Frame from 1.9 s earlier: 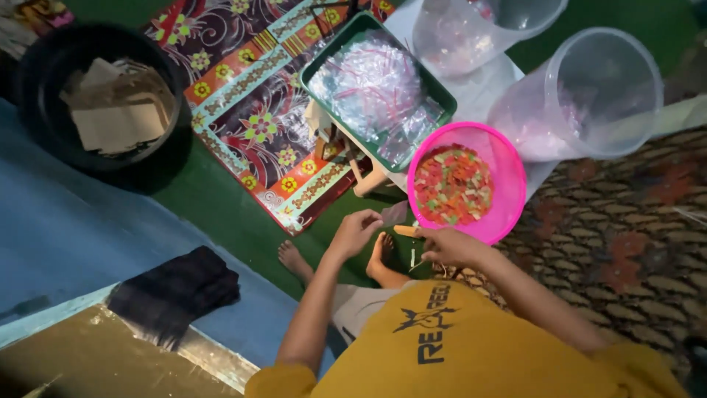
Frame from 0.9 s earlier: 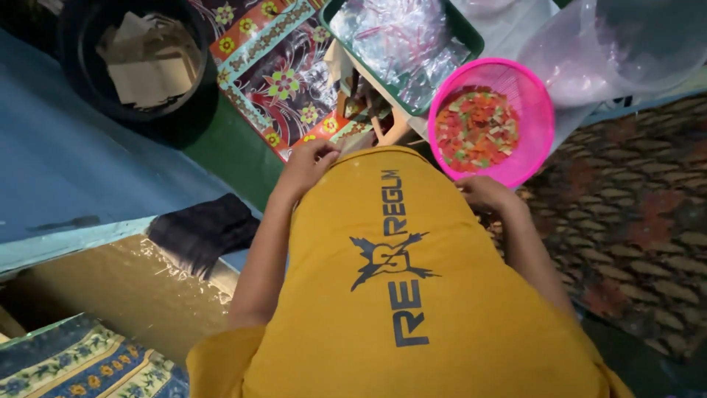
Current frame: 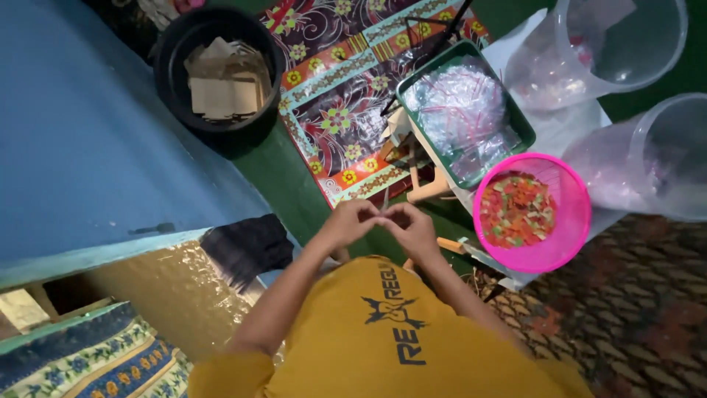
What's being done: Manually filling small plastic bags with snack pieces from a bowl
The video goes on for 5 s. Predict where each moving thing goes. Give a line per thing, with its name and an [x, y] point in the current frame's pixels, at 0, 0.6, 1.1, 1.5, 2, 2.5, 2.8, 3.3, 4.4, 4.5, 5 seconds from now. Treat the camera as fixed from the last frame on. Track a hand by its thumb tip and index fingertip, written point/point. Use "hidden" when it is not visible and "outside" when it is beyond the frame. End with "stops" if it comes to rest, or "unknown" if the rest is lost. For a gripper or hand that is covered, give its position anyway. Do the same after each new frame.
small clear plastic bag: [384, 206] [404, 226] [416, 230] [412, 236] [397, 246] [406, 245] [453, 238] [474, 232] [487, 242] [487, 243] [489, 251]
left hand: [378, 225]/[378, 219] [396, 230]/[394, 231] [408, 248]/[409, 246] [404, 254]/[406, 237] [387, 255]/[391, 248] [400, 250]/[399, 247] [441, 238]/[441, 233] [465, 232]/[465, 230] [486, 247]/[488, 235] [485, 248]/[487, 237] [477, 252]/[485, 248]
right hand: [378, 223]/[385, 215] [406, 236]/[408, 232] [412, 238]/[413, 235] [419, 242]/[419, 236] [481, 240]/[490, 232] [482, 239]/[485, 234] [504, 238]/[504, 233] [519, 241]/[520, 235] [492, 246]/[498, 238] [491, 246]/[494, 242] [496, 258]/[503, 249]

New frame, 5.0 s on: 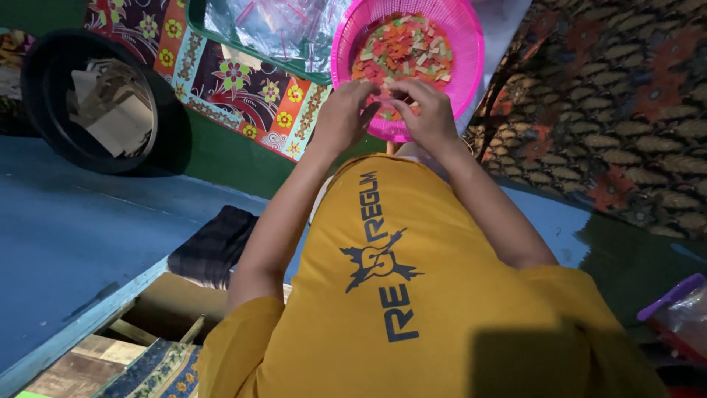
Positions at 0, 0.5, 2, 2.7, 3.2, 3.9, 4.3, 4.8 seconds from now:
small clear plastic bag: [381, 97] [381, 101] [379, 108] [397, 50] hidden hidden hidden hidden
left hand: [377, 106]/[379, 96] [376, 104]/[376, 90] [375, 111]/[375, 106] [359, 115]/[352, 92] [328, 137]/[326, 128] [296, 30]/[278, 24] [291, 22]/[287, 24] [321, 58]/[316, 45]
right hand: [389, 100]/[387, 86] [390, 101]/[393, 97] [382, 109]/[385, 109] [411, 46]/[411, 33] outside [434, 118]/[432, 113] [444, 107]/[441, 102] [369, 110]/[382, 59]

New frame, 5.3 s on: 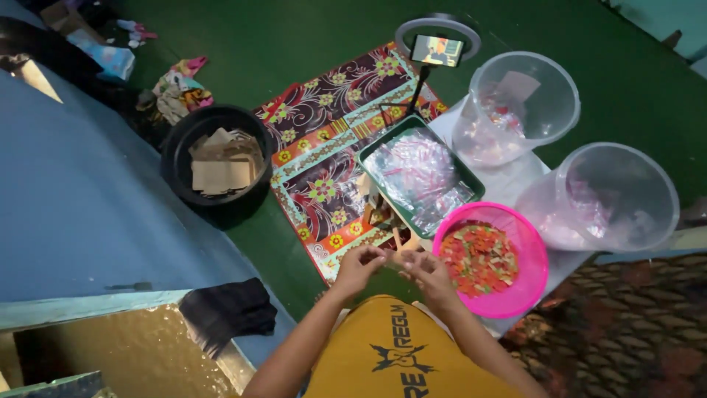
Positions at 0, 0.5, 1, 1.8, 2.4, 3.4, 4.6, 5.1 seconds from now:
small clear plastic bag: [395, 261] [380, 251] [392, 262] [396, 273] [401, 268] [457, 285] [468, 285] [486, 271]
left hand: [386, 262]/[386, 255] [371, 260]/[367, 254] [394, 277]/[389, 259] [386, 279]/[389, 272] [397, 272]/[396, 271] [453, 293]/[453, 292] [460, 290]/[462, 288] [476, 275]/[476, 275]
right hand: [405, 264]/[415, 271] [403, 262]/[414, 261] [390, 270]/[395, 266] [410, 266]/[414, 261] [454, 277]/[461, 270] [475, 289]/[476, 285] [519, 261]/[518, 264] [510, 286]/[506, 277]

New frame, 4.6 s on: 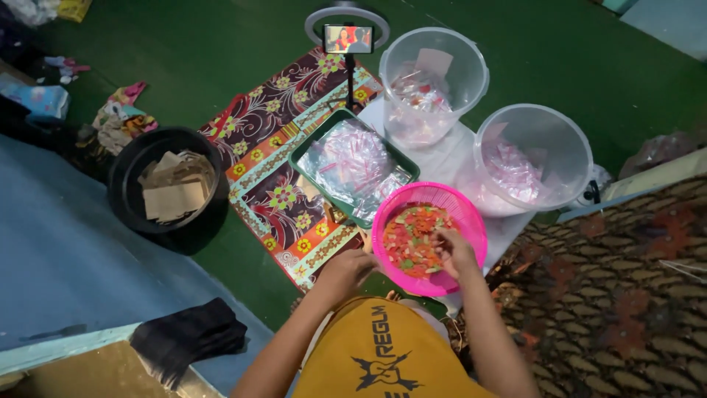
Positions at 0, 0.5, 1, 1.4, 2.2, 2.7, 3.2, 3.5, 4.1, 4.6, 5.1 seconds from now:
small clear plastic bag: [381, 265] [396, 248] [409, 229] [410, 229] [412, 237] [399, 240] [360, 256] [336, 263] hidden hidden hidden
left hand: [374, 272]/[376, 270] [386, 254]/[387, 253] [399, 239]/[402, 222] [409, 239]/[409, 219] [409, 237]/[413, 229] [398, 246]/[399, 228] [356, 256]/[355, 253] [332, 268]/[329, 265] [302, 283]/[302, 269] [333, 273]/[332, 259] [355, 196]/[355, 188]
right hand: [443, 230]/[443, 234] [441, 256]/[438, 248] [432, 228]/[432, 210] [434, 233]/[422, 207] [409, 247]/[422, 228] [406, 249]/[409, 237] [362, 257]/[363, 256] [343, 266]/[340, 264] [498, 162]/[487, 166] [456, 149]/[468, 120] [417, 271]/[414, 258]

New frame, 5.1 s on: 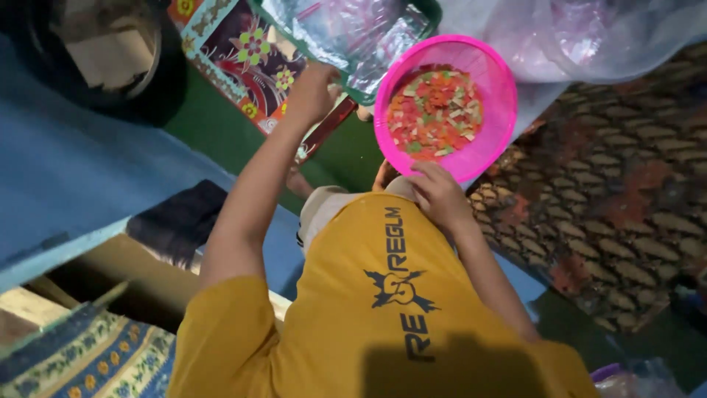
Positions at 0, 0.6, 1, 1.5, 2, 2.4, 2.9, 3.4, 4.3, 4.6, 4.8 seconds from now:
small clear plastic bag: hidden hidden hidden [364, 154] [337, 174] [330, 183] [328, 182] [330, 185] [325, 174] [319, 174] [320, 175]
left hand: [337, 90]/[336, 79] [349, 41]/[348, 32] [341, 24]/[339, 20] [356, 152]/[356, 142] [320, 182]/[320, 176] [332, 189]/[330, 182] [326, 188]/[324, 186] [332, 196]/[331, 188] [319, 189]/[317, 186] [306, 187]/[310, 186] [307, 186]/[312, 187]
right hand: [414, 190]/[410, 176] [440, 207]/[439, 201] [425, 195]/[425, 186] [364, 174]/[378, 140] [349, 170]/[356, 159] [327, 190]/[331, 180] [331, 184]/[329, 183] [329, 189]/[329, 185] [357, 159]/[362, 156] [412, 147]/[423, 115] [409, 150]/[416, 133]

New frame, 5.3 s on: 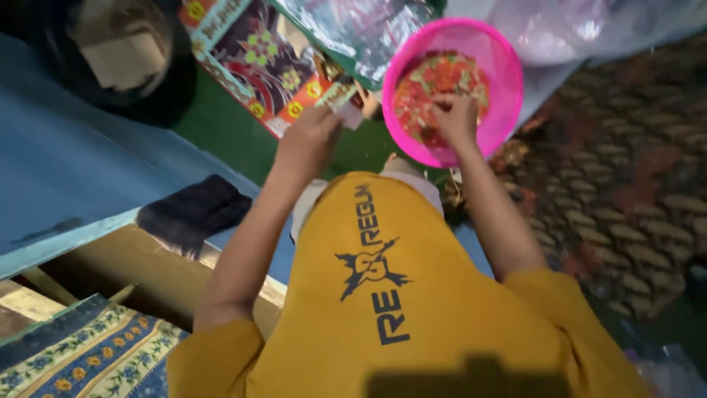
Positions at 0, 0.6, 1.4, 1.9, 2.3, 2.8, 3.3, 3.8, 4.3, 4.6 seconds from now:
small clear plastic bag: [347, 113] [422, 99] [437, 87] [455, 69] [442, 49] [378, 62] [327, 98] [296, 105] [292, 94] [312, 107]
left hand: [336, 126]/[337, 126] [411, 105]/[414, 86] [424, 104]/[426, 73] [405, 117]/[408, 93] [390, 129]/[395, 111] [358, 104]/[348, 75] [314, 99]/[313, 88] [290, 106]/[281, 90] [289, 102]/[287, 92] [300, 108]/[303, 98]
right hand: [430, 109]/[432, 101] [441, 97]/[443, 84] [452, 92]/[466, 77] [468, 81]/[481, 72] [459, 61]/[467, 56] [399, 57]/[402, 49] [332, 91]/[329, 48] [303, 93]/[302, 88] [298, 97]/[293, 83] [321, 100]/[317, 90]

